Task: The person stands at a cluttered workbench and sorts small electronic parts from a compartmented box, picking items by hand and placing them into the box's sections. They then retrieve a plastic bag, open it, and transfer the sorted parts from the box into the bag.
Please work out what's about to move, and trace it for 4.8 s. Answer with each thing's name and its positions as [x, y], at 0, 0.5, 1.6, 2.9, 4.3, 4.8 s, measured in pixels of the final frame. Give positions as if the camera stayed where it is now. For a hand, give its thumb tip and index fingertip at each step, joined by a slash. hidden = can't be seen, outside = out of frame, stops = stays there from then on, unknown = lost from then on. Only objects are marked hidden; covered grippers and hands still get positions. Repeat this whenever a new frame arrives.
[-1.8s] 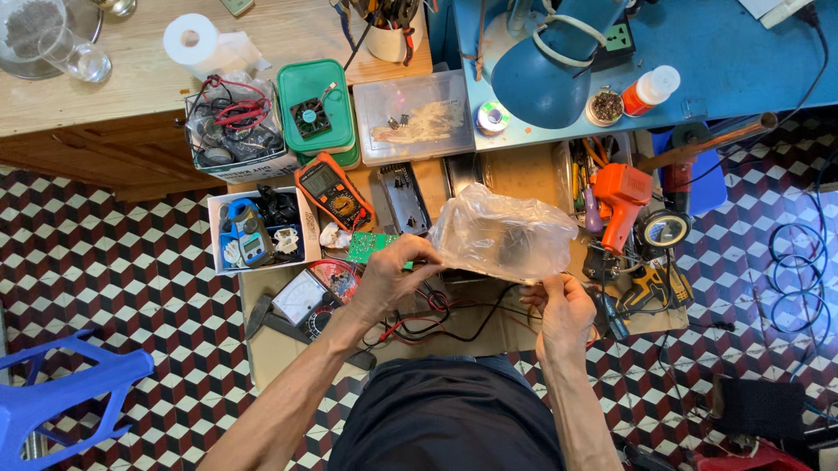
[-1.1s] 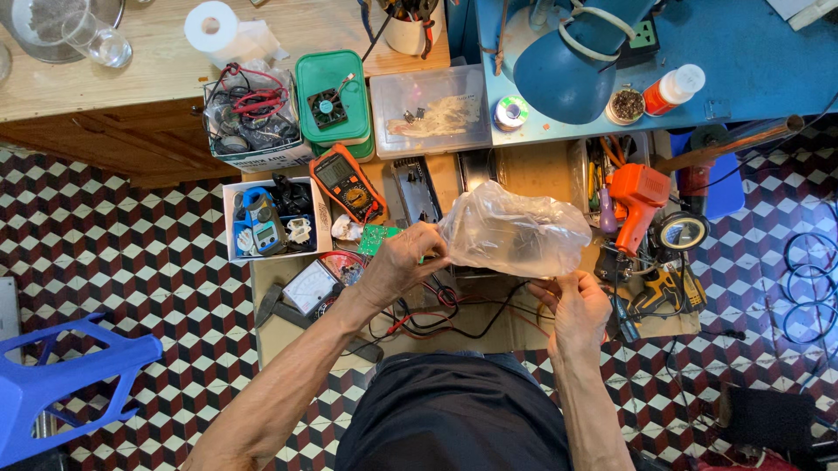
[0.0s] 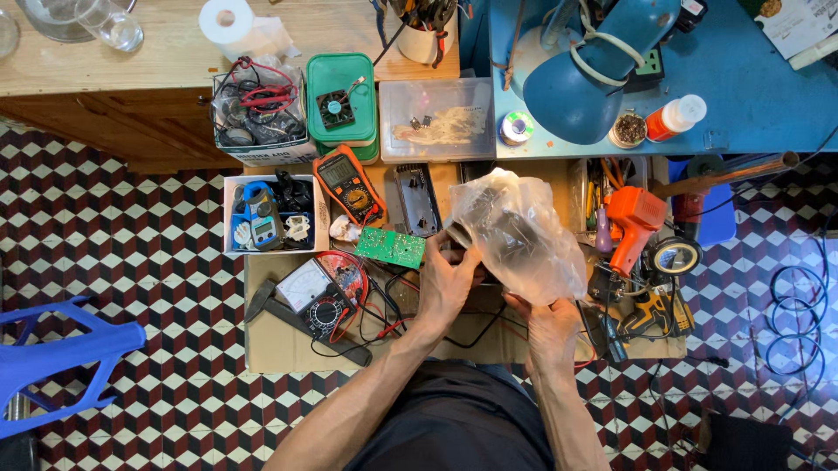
clear plastic bag: [521, 238] [515, 239] [516, 247] [507, 286] [446, 224] [511, 252]
white two-compartment box: [495, 235] [490, 227] [475, 213] [501, 204] [527, 216] [628, 240]
left hand: [474, 249]/[453, 239] [481, 235]/[488, 232] [475, 244]/[471, 224] [474, 242]/[479, 201] [454, 235]/[455, 218] [492, 231]/[499, 231]
right hand: [529, 285]/[525, 275] [530, 280]/[527, 264] [506, 280]/[515, 257] [555, 216]/[561, 183] [536, 246]/[560, 230] [637, 282]/[671, 269]

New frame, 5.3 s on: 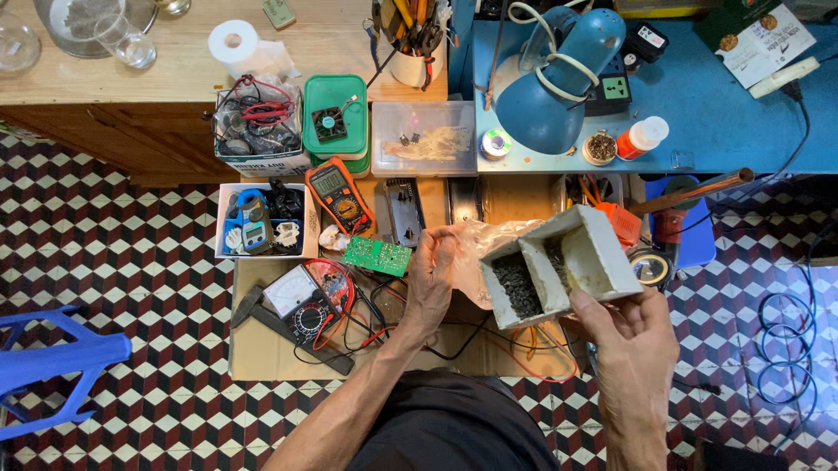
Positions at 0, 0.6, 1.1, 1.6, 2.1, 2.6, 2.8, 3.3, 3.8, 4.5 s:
clear plastic bag: [474, 255] [480, 260] [487, 266] [522, 221] [525, 219] [496, 243] [491, 243] [534, 213] [496, 242] [483, 259]
white two-compartment box: [558, 268] [527, 240] [521, 235] [501, 242] [506, 242] [552, 225] [558, 227] [527, 243] [542, 233] [610, 233]
left hand: [451, 241]/[456, 239] [475, 251]/[450, 248] [464, 238]/[466, 234] [462, 242]/[467, 236] [462, 243]/[468, 229] [469, 246]/[466, 222] [479, 248]/[477, 207] [487, 272]/[491, 247] [481, 268]/[475, 260] [438, 284]/[436, 270]
right hand: [579, 295]/[608, 276] [511, 275]/[558, 258] [508, 278]/[561, 244] [504, 272]/[536, 243] [508, 272]/[540, 244] [541, 260]/[591, 236] [552, 263]/[597, 241] [523, 282]/[566, 240] [528, 274]/[579, 240] [642, 270]/[643, 253]

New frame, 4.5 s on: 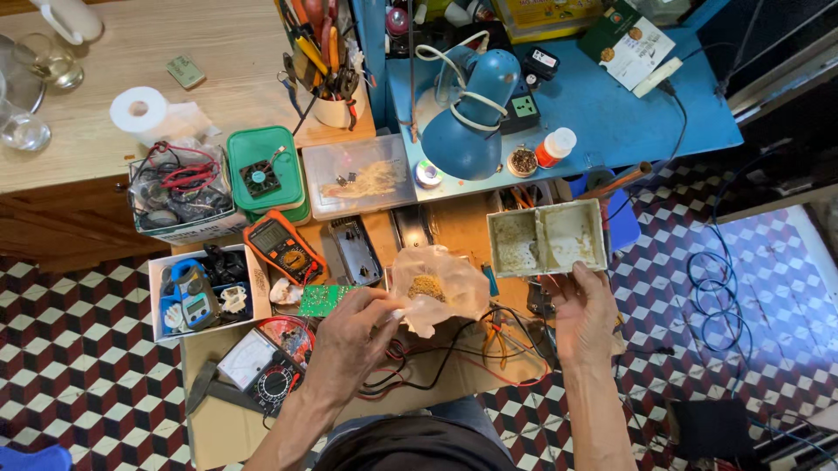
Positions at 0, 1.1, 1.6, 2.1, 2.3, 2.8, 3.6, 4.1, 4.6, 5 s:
clear plastic bag: [439, 288] [410, 302] [410, 302] [410, 302] [410, 302] [410, 302] [410, 302] [410, 302] [388, 304] [386, 311]
white two-compartment box: [547, 239] [481, 236] [478, 238] [478, 236] [480, 236] [466, 235] [441, 246] [428, 233] [405, 233] [401, 239]
left hand: [399, 321]/[395, 308] [461, 258]/[460, 254] [467, 265]/[454, 263] [466, 264]/[454, 263] [458, 261]/[458, 255] [407, 239]/[390, 227] [402, 238]/[399, 221] [379, 227]/[388, 217] [355, 238]/[373, 224] [354, 257]/[353, 252]
right hand: [582, 269]/[579, 252] [515, 257]/[510, 242] [510, 259]/[508, 243] [511, 257]/[510, 241] [515, 256]/[511, 243] [497, 264]/[508, 239] [465, 261]/[460, 254] [449, 264]/[431, 247] [408, 339]/[421, 274] [411, 349]/[416, 281]

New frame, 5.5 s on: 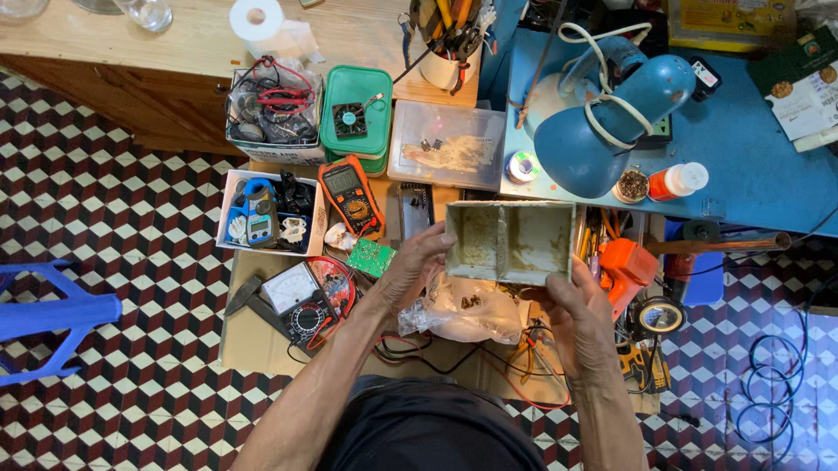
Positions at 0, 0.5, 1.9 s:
clear plastic bag: [461, 311] [465, 288] [477, 305]
white two-compartment box: [509, 242] [560, 243] [542, 251]
left hand: [453, 239]/[474, 220] [434, 290]/[425, 258] [502, 260]/[499, 261]
right hand: [554, 278]/[548, 249] [611, 287]/[590, 257] [573, 296]/[561, 269]

